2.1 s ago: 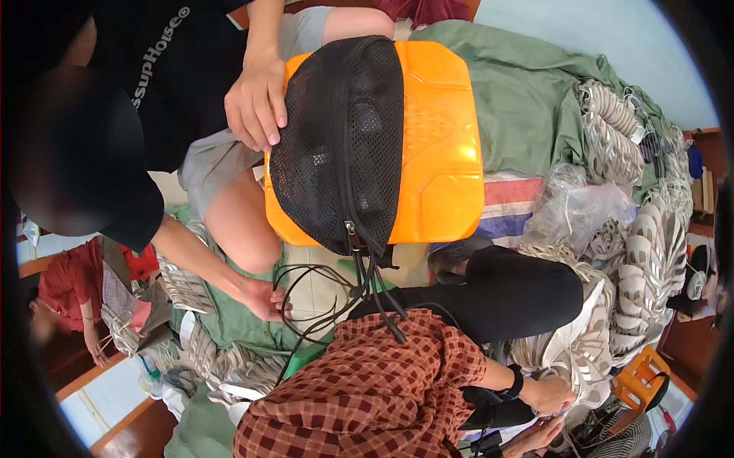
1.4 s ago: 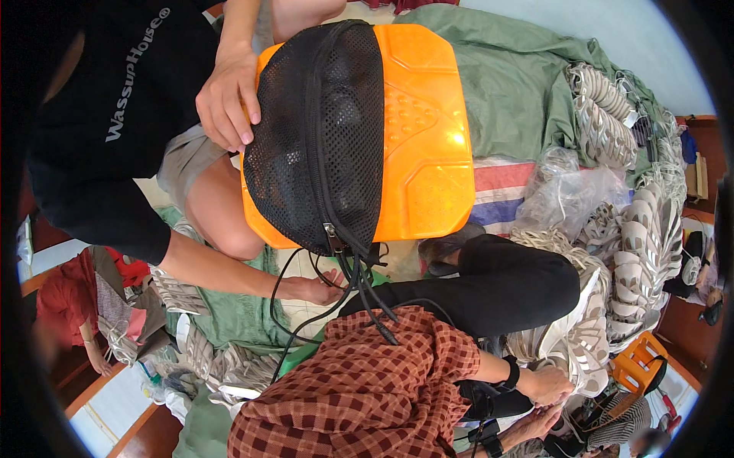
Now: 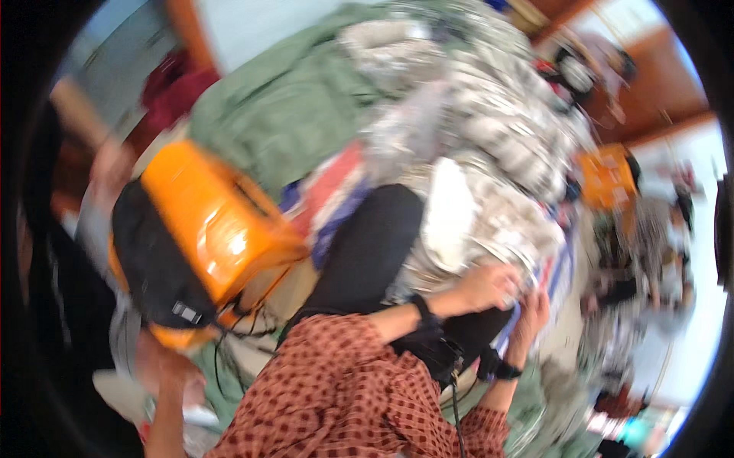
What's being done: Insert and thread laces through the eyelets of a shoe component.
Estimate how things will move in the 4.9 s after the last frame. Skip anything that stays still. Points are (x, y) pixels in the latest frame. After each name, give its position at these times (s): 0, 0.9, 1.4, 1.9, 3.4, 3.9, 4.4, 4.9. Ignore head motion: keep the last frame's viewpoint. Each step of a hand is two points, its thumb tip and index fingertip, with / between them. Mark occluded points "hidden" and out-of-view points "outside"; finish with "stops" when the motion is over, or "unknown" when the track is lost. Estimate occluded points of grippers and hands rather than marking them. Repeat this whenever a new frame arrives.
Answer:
white and beige sneaker upper: (518, 238) (524, 262) (533, 247) (519, 253) (520, 257) (520, 258) stops
white shoelace: (512, 250) (478, 233) (524, 254) (522, 259) (513, 245) (508, 245) (514, 253) (517, 268)
left hand: (508, 292)/(515, 286) (514, 113)/(520, 112) (538, 281)/(543, 286) (487, 317)/(500, 305) (503, 245)/(508, 244) (498, 245)/(507, 239) (504, 269)/(510, 270) (519, 250)/(529, 250)
right hand: (531, 292)/(529, 290) (510, 288)/(518, 285) (500, 304)/(491, 292) (489, 309)/(486, 307) (526, 261)/(524, 261) (511, 280)/(513, 274) (508, 291)/(515, 283) (512, 307)/(506, 304)

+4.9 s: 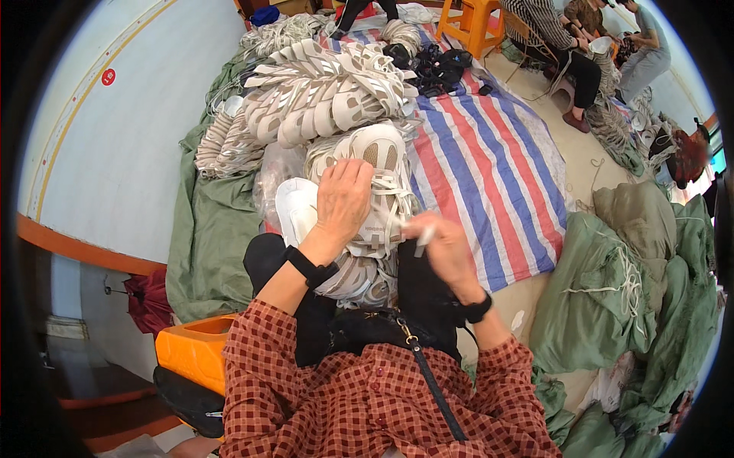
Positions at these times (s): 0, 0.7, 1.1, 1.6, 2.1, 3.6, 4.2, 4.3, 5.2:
white shoelace: (390, 195) (388, 203) (387, 198) (378, 189) (378, 191) (377, 197) (375, 195) (375, 191) (368, 196)
left hand: (366, 185)/(369, 175) (367, 203)/(373, 188) (398, 237)/(393, 223) (394, 235)/(396, 222) (390, 234)/(387, 219) (339, 253)/(343, 248) (310, 229)/(314, 236) (265, 212)/(267, 222) (285, 200)/(289, 190)
right hand: (414, 228)/(408, 232) (581, 301)/(575, 308) (517, 267)/(517, 260) (396, 194)/(399, 189) (402, 196)/(406, 190) (405, 211)/(408, 205) (403, 214)/(410, 218) (411, 204)/(416, 203) (420, 214)/(431, 221)

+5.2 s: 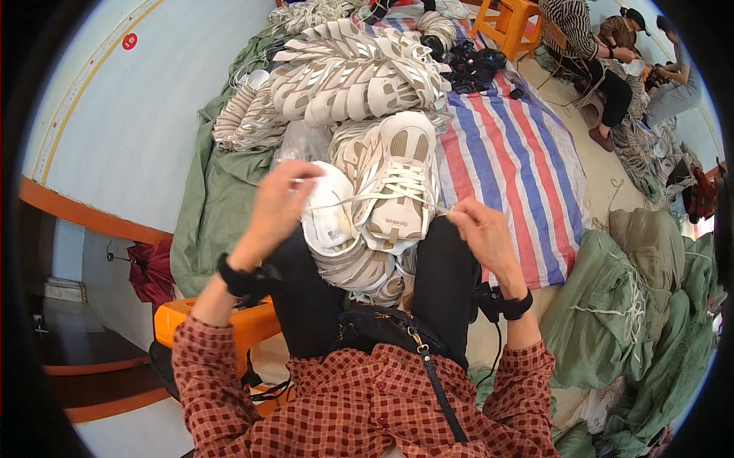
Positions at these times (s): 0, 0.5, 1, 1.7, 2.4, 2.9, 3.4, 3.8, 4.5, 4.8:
white shoelace: (400, 189) (408, 183) (399, 197) (401, 191) (402, 189) (399, 186) (391, 186) (391, 180) stops
left hand: (312, 183)/(316, 173) (397, 189)/(390, 188) (408, 142)/(416, 138) (140, 142)/(144, 133) (305, 183)/(315, 182) (352, 186)/(351, 187) (349, 192)/(355, 190) (357, 184)/(364, 179) (355, 201)/(366, 187) (356, 194)/(357, 191)
right hand: (451, 215)/(460, 223) (427, 246)/(432, 244) (427, 262)/(422, 252) (616, 272)/(618, 260) (444, 218)/(444, 214) (433, 199)/(434, 198) (405, 199)/(409, 187) (415, 169)/(418, 172) (408, 170)/(412, 174) (416, 174)/(418, 176)

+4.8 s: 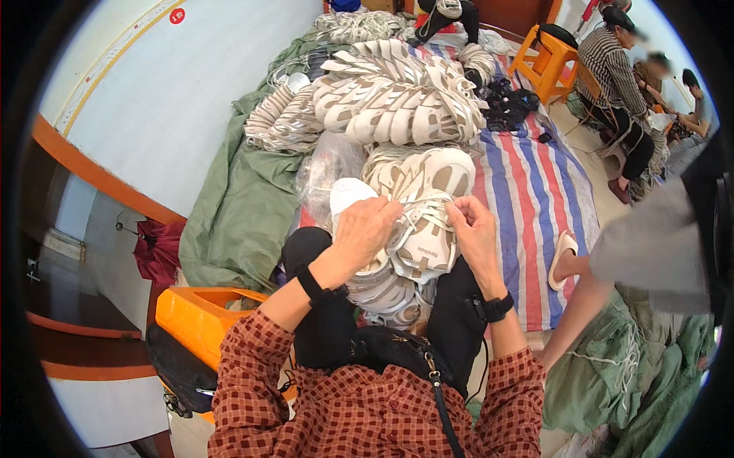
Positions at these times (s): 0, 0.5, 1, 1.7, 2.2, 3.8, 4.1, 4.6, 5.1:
left hand: (390, 218)/(391, 215) (403, 211)/(399, 207) (411, 216)/(412, 213) (404, 219)/(408, 209) (403, 220)/(404, 218) (411, 268)/(418, 262) (413, 259)/(417, 254) (412, 261)/(416, 255) (412, 265)/(415, 262)
right hand: (449, 208)/(450, 209) (446, 206)/(446, 210) (444, 205)/(445, 209) (458, 247)/(465, 229) (436, 255)/(435, 237) (442, 247)/(438, 242) (444, 234)/(445, 230) (443, 229)/(444, 229) (433, 233)/(436, 230)

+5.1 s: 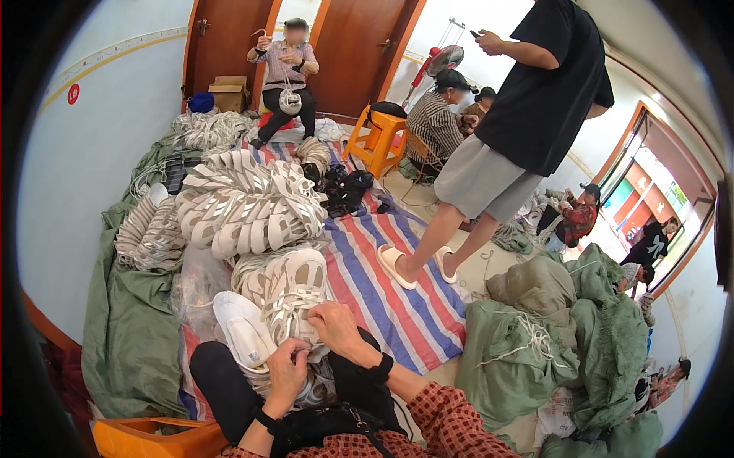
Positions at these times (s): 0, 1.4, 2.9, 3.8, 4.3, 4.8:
white and beige sneaker upper: (298, 298) (301, 300) (313, 296) stops
white shoelace: (295, 303) (297, 304) (318, 301) (315, 305) (305, 308) (317, 311)
left hand: (303, 351)/(305, 347) (299, 336)/(302, 332) (299, 313)/(302, 309) (305, 321)/(307, 308) (277, 316)/(273, 314) (301, 299)/(305, 289)
right hand: (311, 319)/(312, 317) (325, 323)/(322, 315) (332, 287)/(335, 279) (342, 316)/(335, 302) (354, 318)/(347, 310) (376, 335)/(375, 330)

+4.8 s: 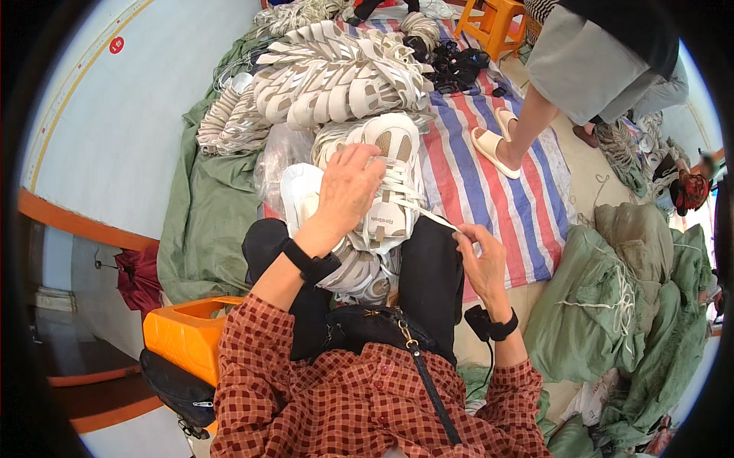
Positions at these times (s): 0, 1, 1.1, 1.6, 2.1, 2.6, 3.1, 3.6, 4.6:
white shoelace: (397, 192) (390, 190) (389, 190) (379, 191) (370, 197) (384, 185) stops
left hand: (375, 176)/(380, 164) (371, 214)/(364, 201) (371, 208)/(366, 197) (336, 222)/(333, 217) (167, 213)/(166, 212) (358, 197)/(358, 194) (369, 206)/(365, 197) (366, 201)/(369, 195) (367, 198)/(369, 192)
right hand: (462, 235)/(462, 229) (497, 253)/(494, 245) (466, 225)/(462, 216) (410, 202)/(410, 195) (407, 200)/(408, 199) (406, 206)/(406, 202) (403, 209)/(407, 199) (399, 214)/(395, 203) (414, 229)/(404, 211)

